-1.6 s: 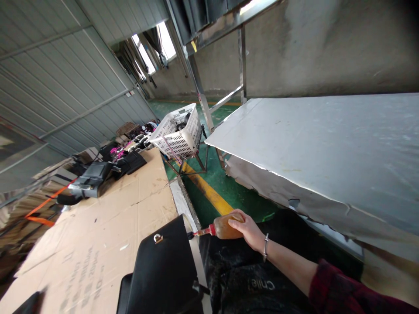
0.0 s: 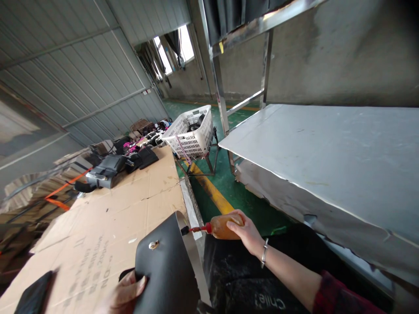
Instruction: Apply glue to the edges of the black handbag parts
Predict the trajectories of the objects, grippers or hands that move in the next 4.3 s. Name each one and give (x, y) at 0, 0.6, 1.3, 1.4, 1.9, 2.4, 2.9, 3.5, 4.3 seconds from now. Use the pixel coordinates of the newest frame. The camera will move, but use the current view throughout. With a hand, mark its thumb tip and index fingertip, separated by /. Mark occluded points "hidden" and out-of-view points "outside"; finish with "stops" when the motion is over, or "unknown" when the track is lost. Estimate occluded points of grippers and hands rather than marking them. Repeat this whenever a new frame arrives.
black leather handbag body: (168, 266) (170, 265) (172, 265) (172, 264) (173, 265) (172, 264) (173, 267) (173, 275) (133, 258)
amber glue bottle with red nozzle: (224, 227) (225, 224) (223, 224) (221, 223) (225, 227) (228, 232) (235, 234) (235, 250) (245, 230)
left hand: (152, 281)/(162, 260) (155, 274)/(164, 259) (159, 274)/(166, 259) (160, 274)/(167, 260) (160, 273)/(165, 262) (159, 273)/(162, 269) (159, 279)/(165, 263) (157, 272)/(166, 255) (107, 231)/(116, 219)
right hand: (226, 223)/(229, 219) (226, 220)/(229, 217) (224, 219)/(228, 217) (223, 219)/(226, 217) (227, 222)/(230, 219) (229, 226)/(232, 224) (237, 228)/(238, 226) (235, 241)/(236, 239) (252, 222)/(243, 220)

